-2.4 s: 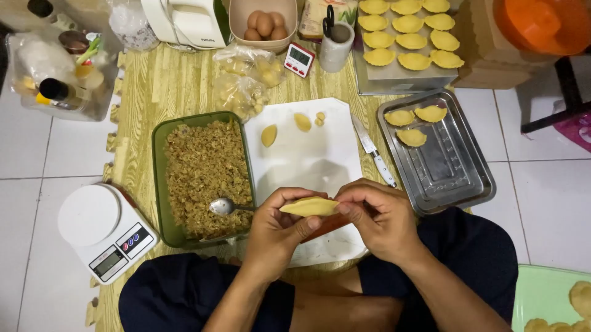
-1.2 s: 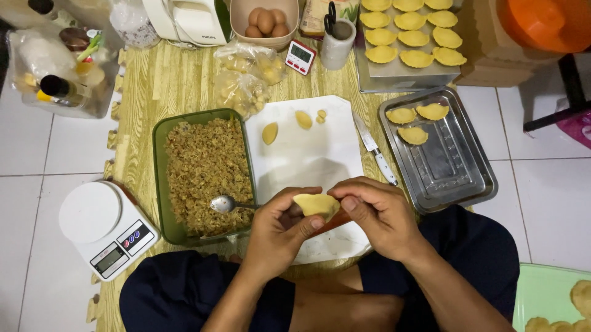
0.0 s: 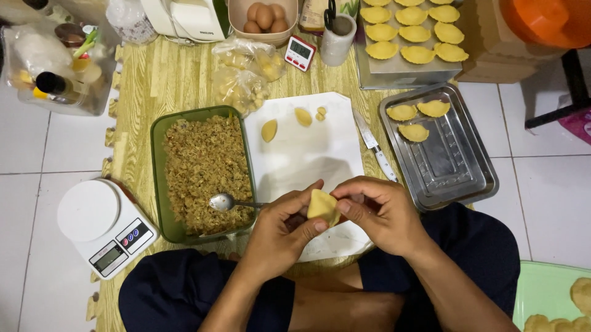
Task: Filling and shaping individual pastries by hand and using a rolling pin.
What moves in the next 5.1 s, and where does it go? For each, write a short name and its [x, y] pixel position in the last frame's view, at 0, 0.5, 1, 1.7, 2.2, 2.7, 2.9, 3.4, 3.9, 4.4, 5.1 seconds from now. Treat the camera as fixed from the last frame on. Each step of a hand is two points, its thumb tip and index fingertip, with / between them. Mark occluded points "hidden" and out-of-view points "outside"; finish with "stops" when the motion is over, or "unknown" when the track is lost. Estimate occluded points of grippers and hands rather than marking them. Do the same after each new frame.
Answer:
yellow half-moon filled pastry: [322, 207] [324, 208] [325, 213] [326, 220] [326, 221] [329, 222] [329, 223] [312, 197] [307, 190] stops
left hand: [327, 225]/[325, 187] [326, 226]/[326, 190] [325, 224]/[327, 193] [329, 231]/[335, 201] [329, 234]/[335, 203] [321, 233]/[335, 203] [325, 236]/[333, 202] [308, 210]/[298, 169] [306, 208]/[291, 168] [306, 207]/[290, 165] [313, 211]/[297, 165]
right hand: [339, 209]/[333, 198] [338, 205]/[333, 197] [338, 211]/[335, 202] [335, 215]/[335, 214] [335, 215]/[332, 212] [338, 211]/[333, 201] [338, 210]/[336, 207] [341, 199]/[331, 201] [322, 217]/[327, 225] [329, 213]/[326, 210] [332, 208]/[332, 210]

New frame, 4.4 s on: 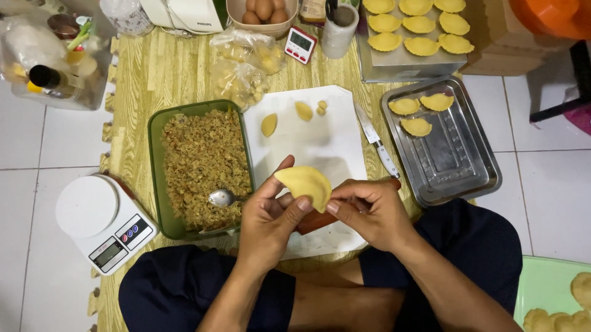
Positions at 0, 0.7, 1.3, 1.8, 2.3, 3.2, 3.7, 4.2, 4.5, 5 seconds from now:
yellow half-moon filled pastry: [307, 184] [311, 187] [314, 190] [317, 197] [320, 200] [324, 211] [322, 213] [314, 219] [315, 216] [315, 221]
left hand: [306, 202]/[289, 159] [313, 206]/[297, 159] [314, 208]/[307, 168] [320, 215]/[315, 173] [320, 215]/[319, 176] [320, 227]/[328, 182] [326, 219]/[324, 212] [326, 222]/[322, 218] [322, 220]/[319, 218] [324, 225]/[322, 220]
right hand: [330, 208]/[327, 205] [332, 203]/[333, 204] [334, 202]/[335, 205] [336, 203]/[336, 205] [338, 203]/[339, 205] [337, 206]/[333, 200] [332, 209]/[325, 208] [331, 216]/[326, 213] [334, 214]/[322, 201] [334, 219]/[332, 217]

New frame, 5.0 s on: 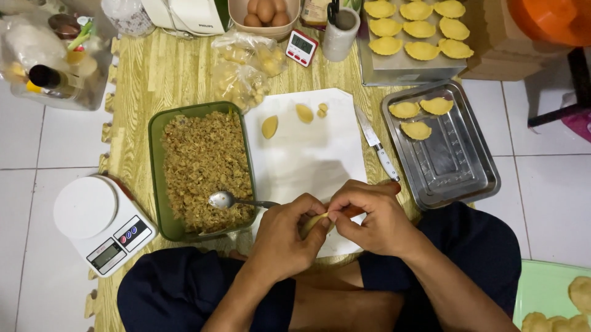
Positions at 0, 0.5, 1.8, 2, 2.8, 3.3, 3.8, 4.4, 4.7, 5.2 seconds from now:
yellow half-moon filled pastry: [316, 221] [316, 221] [327, 222] [326, 224] [321, 215] [321, 214] [323, 218] [320, 214] [320, 212] [326, 214]
left hand: [325, 226]/[323, 221] [325, 224]/[322, 222] [324, 215]/[324, 215] [325, 217]/[326, 216] [325, 219]/[323, 217] [326, 218]/[325, 215] [327, 220]/[326, 215] [326, 216]/[325, 210] [326, 213]/[323, 207] [331, 217]/[330, 203]
right hand: [335, 219]/[333, 218] [333, 217]/[332, 214] [339, 214]/[333, 208] [336, 218]/[332, 215] [335, 216]/[332, 214] [336, 217]/[332, 212] [337, 219]/[332, 213] [337, 213]/[332, 211] [340, 211]/[333, 208] [337, 214]/[333, 205]

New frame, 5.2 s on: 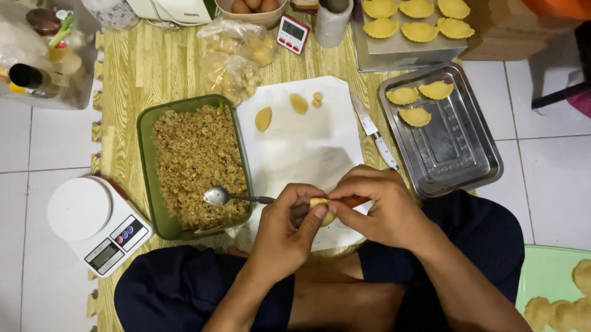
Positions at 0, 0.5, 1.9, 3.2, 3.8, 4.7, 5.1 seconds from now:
yellow half-moon filled pastry: [321, 209] [322, 214] [314, 211] [312, 216] stops
left hand: [327, 213]/[325, 198] [325, 216]/[326, 207] [323, 216]/[321, 207] [325, 221]/[324, 215] [324, 217]/[322, 208] [330, 220]/[327, 215] [327, 215]/[325, 207]
right hand: [332, 209]/[328, 201] [341, 214]/[330, 208] [333, 210]/[327, 206] [333, 216]/[332, 214] [334, 211]/[327, 203] [339, 217]/[333, 214] [339, 211]/[330, 206]

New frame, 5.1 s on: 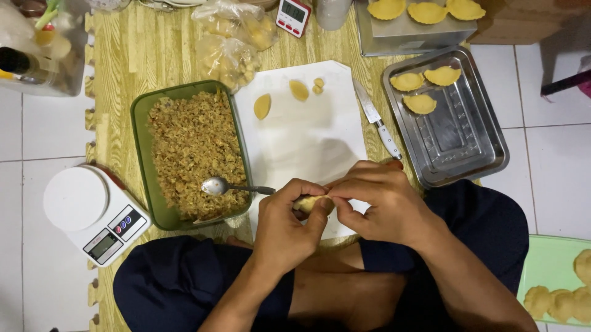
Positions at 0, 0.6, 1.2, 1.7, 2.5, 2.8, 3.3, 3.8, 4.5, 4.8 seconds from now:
yellow half-moon filled pastry: [310, 204] [322, 199] [325, 216] [324, 214] [327, 263] [329, 292] [333, 314] [339, 323] outside outside
left hand: [328, 205]/[325, 197] [335, 207]/[329, 177] [331, 215]/[331, 205] [329, 217]/[329, 205] [330, 263]/[330, 253] [338, 295]/[337, 282] [348, 319]/[345, 303] [350, 327]/[349, 304] outside outside
right hand: [340, 201]/[331, 195] [344, 194]/[338, 193] [346, 210]/[340, 213] [344, 210]/[335, 209] [367, 261]/[346, 248] [371, 297]/[354, 283] [373, 322]/[361, 309] [380, 330]/outside outside outside

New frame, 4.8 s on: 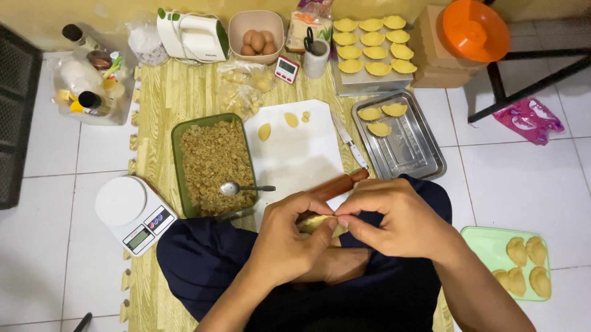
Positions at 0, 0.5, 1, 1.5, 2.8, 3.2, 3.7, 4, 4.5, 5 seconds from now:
yellow half-moon filled pastry: [319, 224] [318, 226] [316, 225] [314, 223] [327, 234] [321, 232] [317, 231] [321, 231] [322, 237] [316, 232]
left hand: [329, 227]/[328, 219] [328, 232]/[329, 220] [325, 228]/[325, 220] [324, 224]/[323, 216] [335, 238]/[333, 235] [328, 233]/[327, 230] [330, 231]/[328, 224] [336, 233]/[335, 223] [332, 242]/[332, 234] [330, 231]/[327, 228]
right hand: [347, 224]/[339, 218] [350, 229]/[345, 223] [339, 226]/[340, 219] [340, 224]/[335, 215] [355, 236]/[349, 232] [346, 232]/[344, 226] [347, 233]/[342, 226] [349, 229]/[342, 223] [352, 239]/[346, 233] [345, 232]/[339, 224]

